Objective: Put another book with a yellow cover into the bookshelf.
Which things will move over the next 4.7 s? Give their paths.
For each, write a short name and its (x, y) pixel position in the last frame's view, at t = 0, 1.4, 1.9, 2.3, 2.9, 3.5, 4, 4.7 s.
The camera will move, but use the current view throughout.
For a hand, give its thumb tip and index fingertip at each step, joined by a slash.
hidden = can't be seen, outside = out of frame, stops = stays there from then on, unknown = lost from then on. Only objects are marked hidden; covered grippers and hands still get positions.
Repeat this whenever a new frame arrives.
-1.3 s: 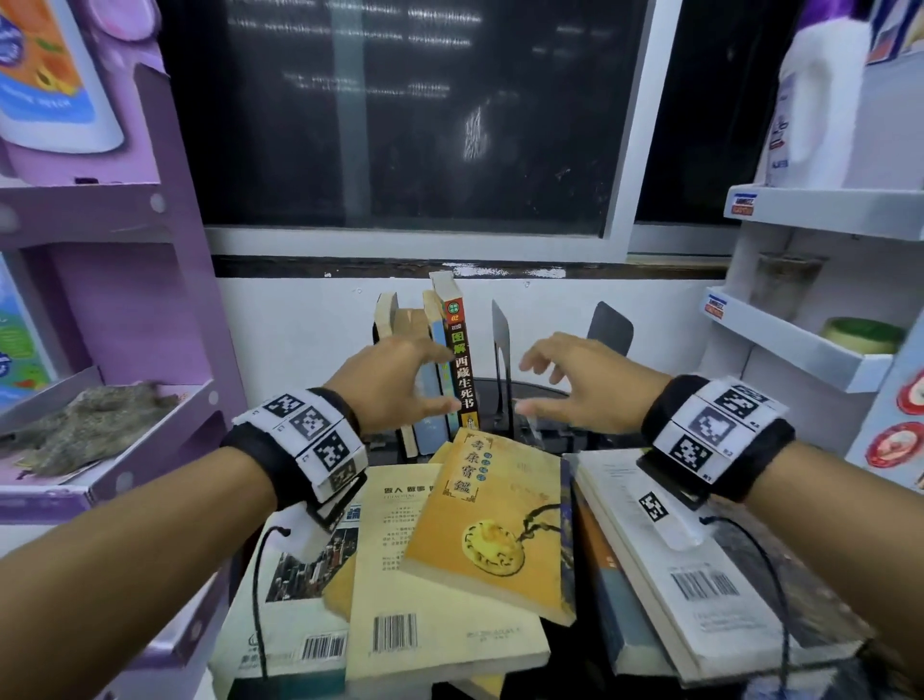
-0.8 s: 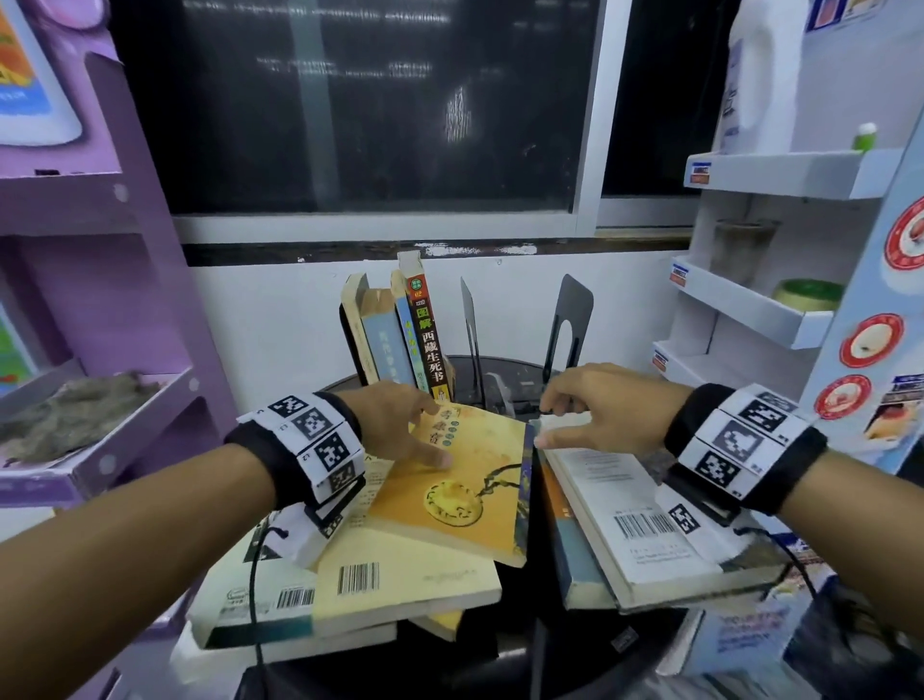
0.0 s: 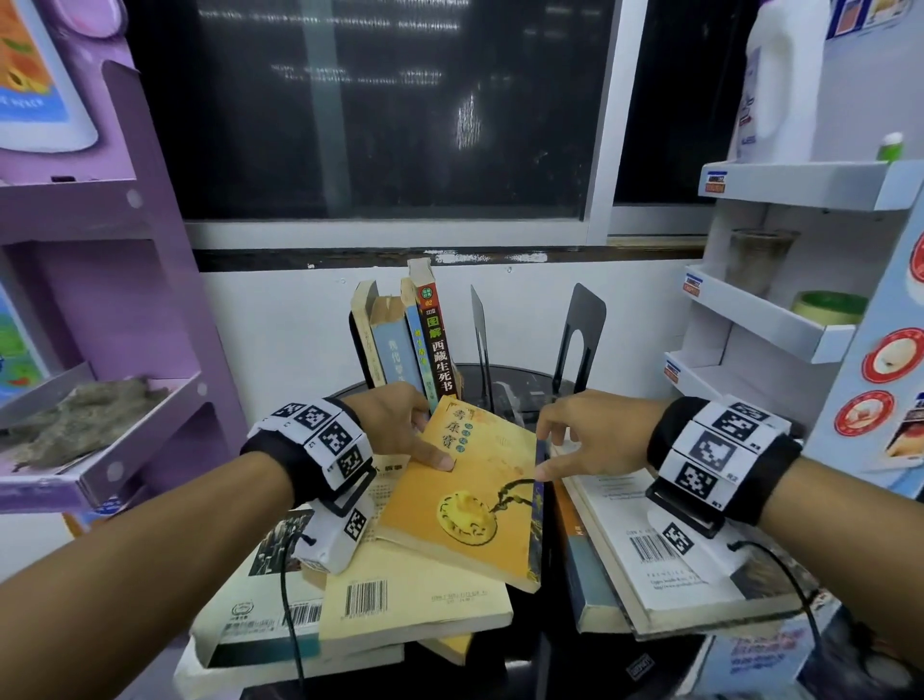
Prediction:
yellow book with pendant picture and blue spine: (469, 491) (463, 390) (482, 339) (495, 336) (477, 334) (454, 331) (449, 348) (450, 355)
left hand: (455, 462)/(429, 426) (423, 376)/(428, 334) (444, 332)/(438, 271) (434, 332)/(427, 283) (426, 329)/(424, 296) (427, 328)/(421, 295) (428, 331)/(420, 300) (426, 329)/(418, 302)
right hand: (528, 474)/(538, 440) (510, 360)/(524, 322) (521, 308)/(539, 271) (517, 308)/(541, 273) (496, 303)/(516, 269) (457, 307)/(472, 275) (447, 334)/(457, 313) (450, 352)/(436, 296)

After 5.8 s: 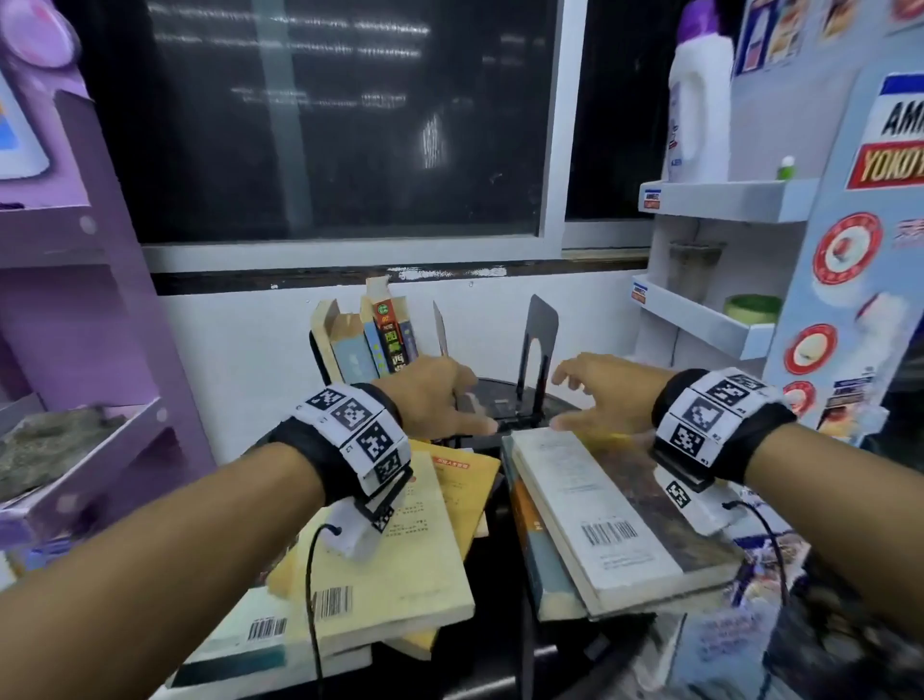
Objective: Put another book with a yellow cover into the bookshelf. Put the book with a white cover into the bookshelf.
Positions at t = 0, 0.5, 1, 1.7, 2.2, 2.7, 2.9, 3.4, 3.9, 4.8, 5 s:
white book with yellow landscape painting: (618, 505) (623, 511) (614, 499) (608, 494) (610, 491) (615, 451) (603, 417) (591, 405) (550, 365) (484, 332) (479, 338)
left hand: (496, 424)/(468, 395) (585, 500)/(530, 487) (574, 472)/(564, 469) (595, 448)/(563, 453) (589, 440)/(573, 442) (584, 393)/(570, 377) (576, 367)/(561, 340) (557, 352)/(552, 316) (501, 345)/(486, 287) (414, 349)/(403, 311) (414, 350)/(402, 315)
right hand: (547, 423)/(553, 381) (614, 487)/(632, 458) (622, 477)/(631, 461) (621, 456)/(619, 459) (623, 458)/(610, 446) (638, 416)/(642, 388) (632, 385)/(658, 346) (620, 377)/(650, 331) (567, 328)/(609, 298) (481, 304)/(519, 281) (475, 309)/(513, 287)

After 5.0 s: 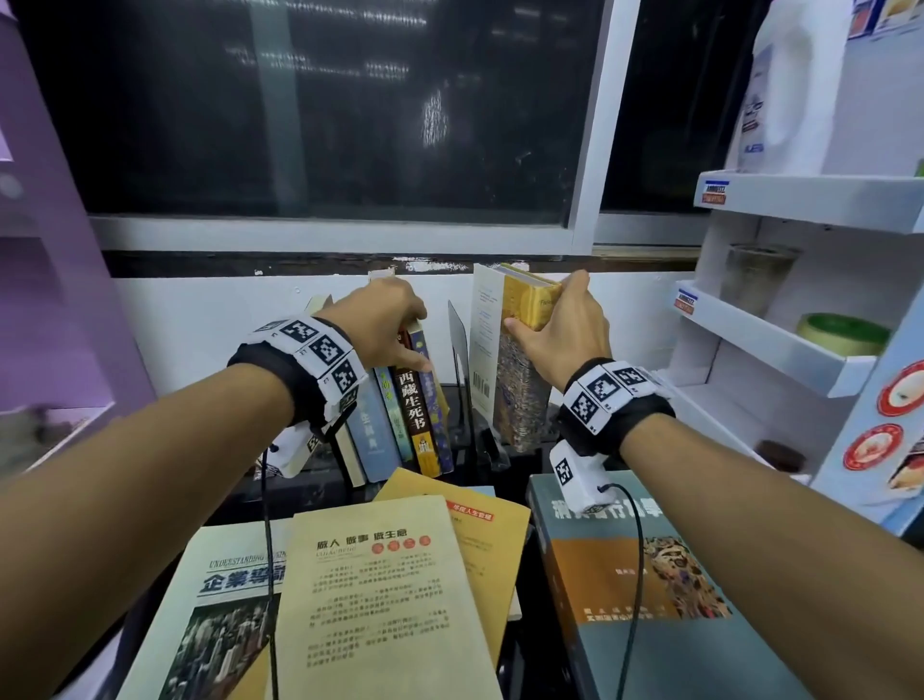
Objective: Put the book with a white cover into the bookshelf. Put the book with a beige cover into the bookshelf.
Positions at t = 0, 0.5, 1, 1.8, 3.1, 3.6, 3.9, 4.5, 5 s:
white book with yellow landscape painting: (513, 357) (503, 360) (501, 371) (493, 377) (487, 388) (489, 404) stops
beige paperback book: (378, 609) (378, 609) (378, 609) (378, 609) (378, 609) (388, 607) (391, 602) (390, 593) (391, 565)
left hand: (430, 368)/(415, 321) (423, 370)/(392, 309) (425, 370)/(394, 310) (423, 368)/(405, 282) (411, 406)/(391, 317) (347, 623)/(323, 547) (342, 642)/(310, 587) (320, 635)/(320, 575) (306, 582)/(307, 519)
right hand: (507, 319)/(557, 295) (495, 320)/(541, 298) (490, 338)/(533, 316) (482, 372)/(494, 307) (473, 404)/(485, 335) (426, 613)/(449, 532) (429, 621)/(446, 566) (422, 627)/(419, 576) (428, 615)/(447, 535)

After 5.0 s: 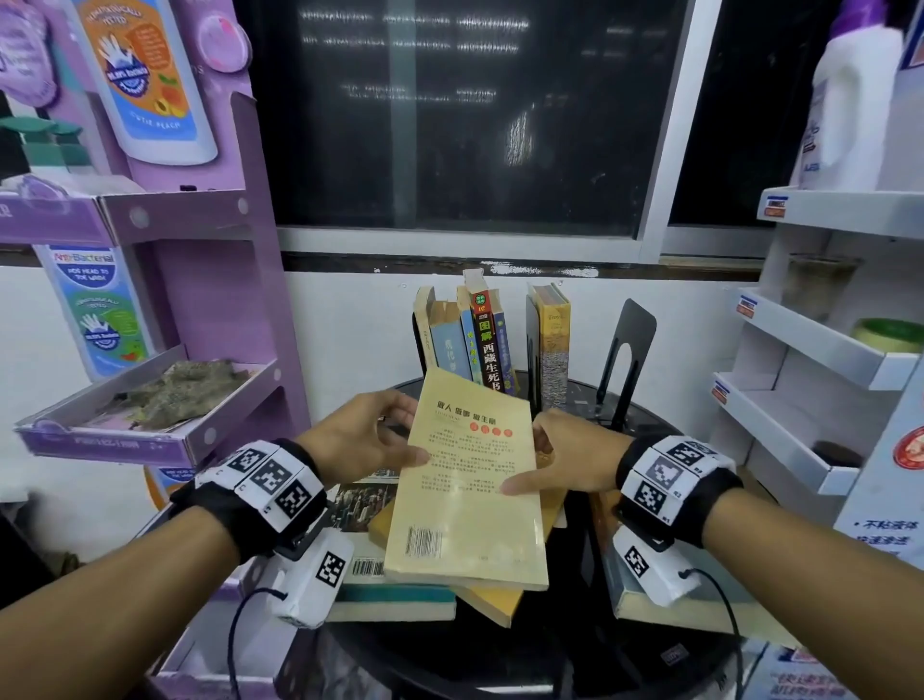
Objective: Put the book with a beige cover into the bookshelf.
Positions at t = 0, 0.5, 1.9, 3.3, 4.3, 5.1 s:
beige paperback book: (469, 483) (475, 403) (633, 344) (587, 358) (579, 362) (575, 360)
left hand: (421, 460)/(421, 424) (422, 391)/(427, 340) (570, 346)/(560, 301) (569, 350)/(559, 300) (568, 352)/(558, 303) (564, 355)/(555, 311)
right hand: (499, 492)/(514, 456) (514, 394)/(536, 337) (660, 334)/(699, 302) (585, 338)/(613, 317) (572, 370)/(575, 301) (571, 371)/(583, 295)

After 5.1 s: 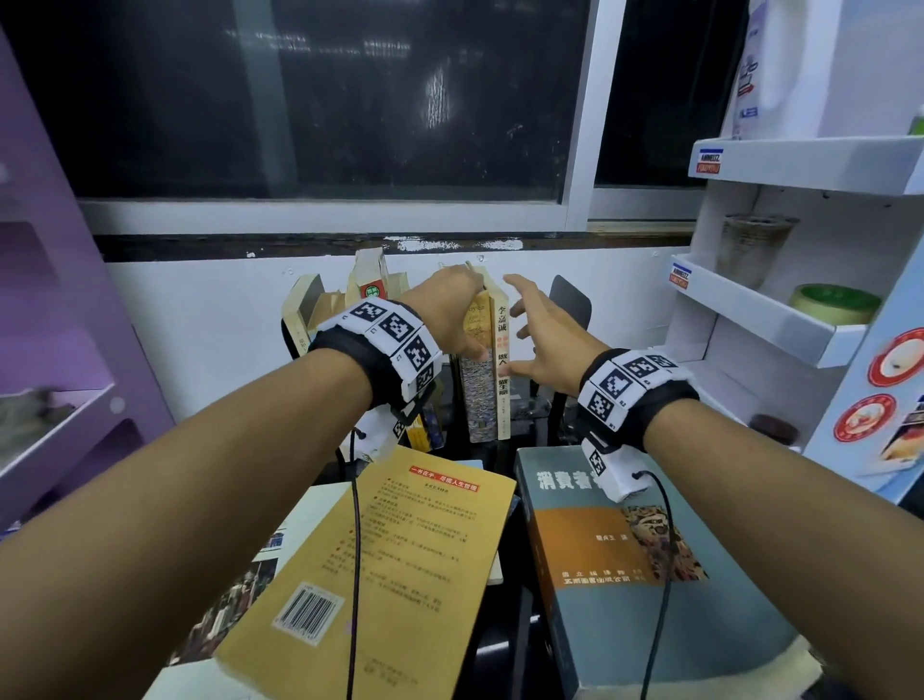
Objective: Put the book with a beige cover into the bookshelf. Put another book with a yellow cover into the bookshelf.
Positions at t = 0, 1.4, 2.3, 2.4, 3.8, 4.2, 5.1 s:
yellow book with red banner and barcode: (387, 570) (393, 572) (405, 577) (404, 579) (416, 408) (420, 414) (490, 377)
left hand: (487, 355)/(472, 299) (350, 595)/(338, 537) (356, 536)/(336, 499) (361, 538)/(340, 503) (342, 353)/(354, 325) (349, 366)/(354, 323) (399, 342)/(400, 264)
right hand: (497, 373)/(504, 278) (478, 597)/(494, 520) (450, 552)/(455, 513) (453, 548)/(452, 513) (469, 384)/(494, 312) (480, 387)/(492, 330) (525, 348)/(559, 307)

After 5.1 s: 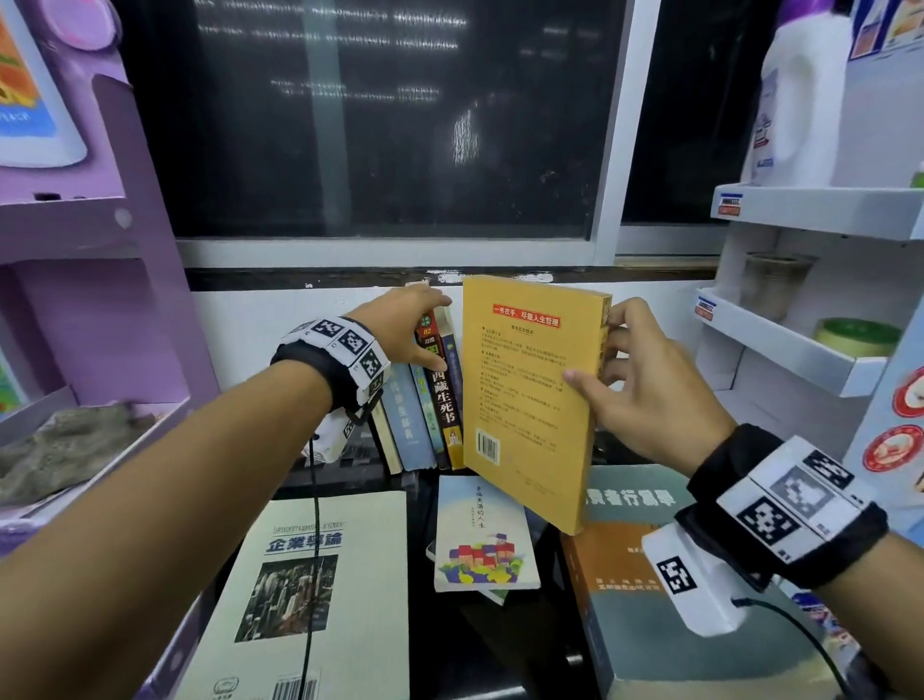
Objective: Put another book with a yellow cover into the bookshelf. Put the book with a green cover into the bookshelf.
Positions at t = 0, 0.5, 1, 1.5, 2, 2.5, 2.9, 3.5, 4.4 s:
yellow book with red banner and barcode: (530, 397) (521, 386) (505, 369) (486, 361) (462, 355) (460, 368) (458, 373) (459, 374) (471, 351)
left hand: (445, 365)/(445, 296) (445, 365)/(440, 307) (444, 369)/(425, 316) (443, 368)/(427, 313) (442, 368)/(427, 313) (441, 366)/(425, 316) (440, 367)/(425, 315) (441, 367)/(425, 315) (554, 491)/(525, 405)
right hand: (563, 371)/(594, 336) (549, 356)/(581, 328) (528, 334)/(559, 302) (501, 323)/(526, 289) (466, 340)/(484, 317) (458, 354)/(469, 334) (453, 363)/(452, 293) (458, 370)/(449, 294) (640, 480)/(631, 422)

